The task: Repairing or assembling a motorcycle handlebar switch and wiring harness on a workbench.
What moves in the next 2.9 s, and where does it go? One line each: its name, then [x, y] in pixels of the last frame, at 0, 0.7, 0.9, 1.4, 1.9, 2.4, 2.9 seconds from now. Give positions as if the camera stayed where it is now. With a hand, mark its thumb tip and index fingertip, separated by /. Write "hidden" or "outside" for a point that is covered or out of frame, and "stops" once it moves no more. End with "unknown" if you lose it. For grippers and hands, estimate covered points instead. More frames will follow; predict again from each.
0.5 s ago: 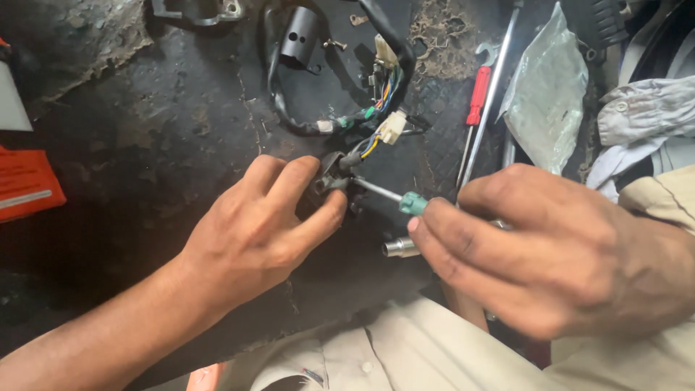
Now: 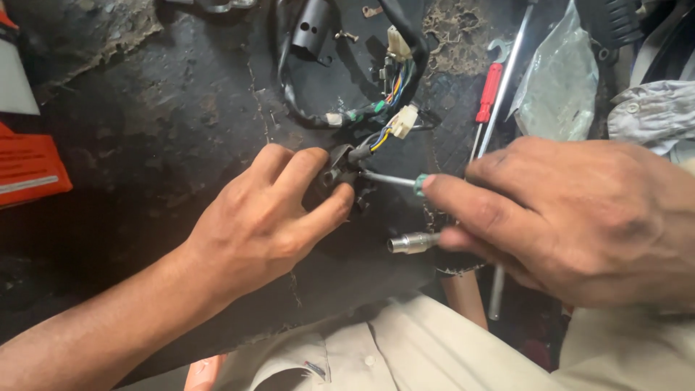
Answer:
green-handled screwdriver: [421, 185] [421, 181] [423, 184] [506, 159] hidden hidden hidden
left hand: [332, 219]/[344, 188] [329, 221]/[341, 187] [329, 221]/[340, 190] [316, 221]/[337, 189] [324, 207]/[351, 190] [329, 213]/[332, 188] [329, 212]/[342, 189]
right hand: [468, 246]/[439, 185] [458, 235]/[437, 178] [487, 243]/[439, 205] [532, 183]/[518, 152] [390, 189]/[390, 180] [390, 197]/[381, 184] [400, 193]/[399, 176]

